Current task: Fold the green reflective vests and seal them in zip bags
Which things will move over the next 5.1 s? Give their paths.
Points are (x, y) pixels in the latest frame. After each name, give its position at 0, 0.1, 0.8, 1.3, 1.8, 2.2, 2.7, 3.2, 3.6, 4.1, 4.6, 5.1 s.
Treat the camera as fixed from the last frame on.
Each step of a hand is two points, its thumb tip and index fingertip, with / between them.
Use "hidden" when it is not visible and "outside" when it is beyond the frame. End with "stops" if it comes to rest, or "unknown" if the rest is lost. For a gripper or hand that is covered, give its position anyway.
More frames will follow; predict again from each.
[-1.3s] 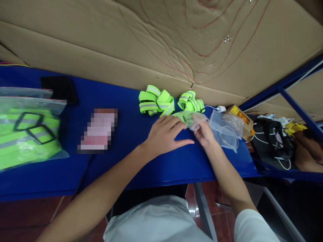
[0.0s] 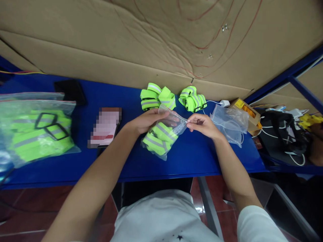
green reflective vest in a clear zip bag: (163, 134) (164, 133) (166, 130) (168, 134) (170, 138) (170, 141) (171, 140) (171, 140) (168, 145) (178, 132) (99, 86) (97, 86)
left hand: (172, 114)/(177, 115) (171, 111)/(177, 113) (166, 100)/(173, 107) (168, 103)/(176, 109) (173, 106)/(179, 112) (179, 114)/(179, 117) (176, 115)/(177, 120) (174, 120)/(173, 124) (175, 122)/(176, 126) (183, 138)/(179, 109) (104, 83)/(77, 62) (154, 108)/(156, 84)
right hand: (186, 127)/(187, 126) (187, 124)/(187, 123) (186, 119)/(187, 122) (186, 120)/(189, 122) (184, 122)/(186, 123) (182, 121)/(183, 124) (180, 121)/(179, 125) (177, 124)/(176, 126) (178, 124)/(176, 128) (189, 116)/(186, 123) (180, 119)/(177, 128) (178, 121)/(175, 125)

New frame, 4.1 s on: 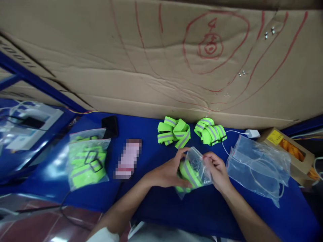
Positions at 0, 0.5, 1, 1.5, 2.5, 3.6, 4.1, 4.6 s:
green reflective vest in a clear zip bag: (191, 173) (128, 124) stops
green reflective strap vest with black buckle: (174, 132) (174, 132) (175, 133) (170, 148) (184, 186) (191, 178) (186, 175) (187, 178)
left hand: (195, 189)/(193, 148) (132, 123)/(116, 110) (170, 141)/(173, 119) (163, 154)/(170, 135) (172, 154)/(181, 154) (173, 156)/(180, 143) (159, 142)/(165, 130) (168, 141)/(168, 139)
right hand: (203, 159)/(200, 162) (194, 159)/(191, 164) (192, 159)/(189, 161) (180, 154)/(178, 142) (180, 174)/(172, 153) (191, 151)/(185, 142) (180, 141)/(178, 131) (173, 145)/(174, 130)

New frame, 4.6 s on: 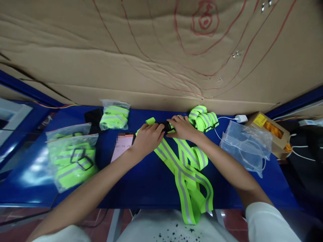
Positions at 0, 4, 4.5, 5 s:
green reflective strap vest with black buckle: (183, 165) hidden hidden (178, 148)

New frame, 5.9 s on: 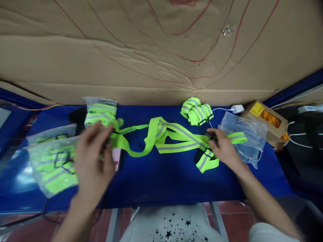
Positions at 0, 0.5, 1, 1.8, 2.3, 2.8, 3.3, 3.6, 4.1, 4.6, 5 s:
green reflective strap vest with black buckle: (167, 137) (170, 140) (172, 143) (179, 143) (188, 130) (186, 125) (176, 131) (171, 129) (173, 130) (182, 116) (184, 122)

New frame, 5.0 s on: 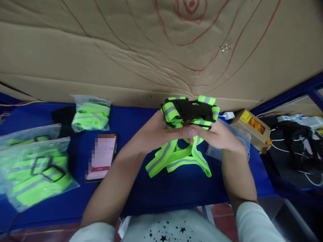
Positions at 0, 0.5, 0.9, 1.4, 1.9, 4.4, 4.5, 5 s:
green reflective strap vest with black buckle: (186, 128) (178, 125) (182, 134) (192, 129) (190, 130) (179, 127) (185, 127) (184, 131)
right hand: (188, 129)/(188, 140) (187, 141)/(191, 98) (191, 137)/(188, 110) (197, 130)/(202, 116) (204, 120)/(193, 111) (196, 138)/(189, 99) (200, 135)/(194, 97) (197, 129)/(185, 121)

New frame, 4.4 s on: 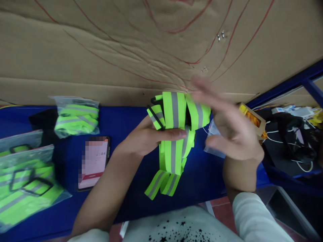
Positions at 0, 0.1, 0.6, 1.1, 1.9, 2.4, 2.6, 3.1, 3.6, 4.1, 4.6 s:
green reflective strap vest with black buckle: (175, 128) (181, 128) (181, 133) (184, 123) (184, 128) (187, 123) (187, 123) (190, 118) (180, 118) (187, 122) (170, 111)
left hand: (192, 134)/(190, 118) (191, 142)/(188, 128) (192, 144)/(191, 113) (194, 130)/(192, 109) (192, 120)/(199, 118) (196, 134)/(196, 123) (194, 130)/(192, 120) (198, 130)/(193, 123) (186, 126)/(188, 115) (191, 137)/(188, 119) (170, 105)/(177, 102)
right hand: (194, 141)/(184, 97) (199, 137)/(190, 94) (195, 130)/(181, 123) (208, 135)/(202, 81) (195, 120)/(182, 113) (191, 127)/(187, 105) (191, 123)/(190, 105) (195, 119)/(191, 99) (188, 118)/(172, 113) (184, 127)/(178, 102) (173, 112)/(161, 99)

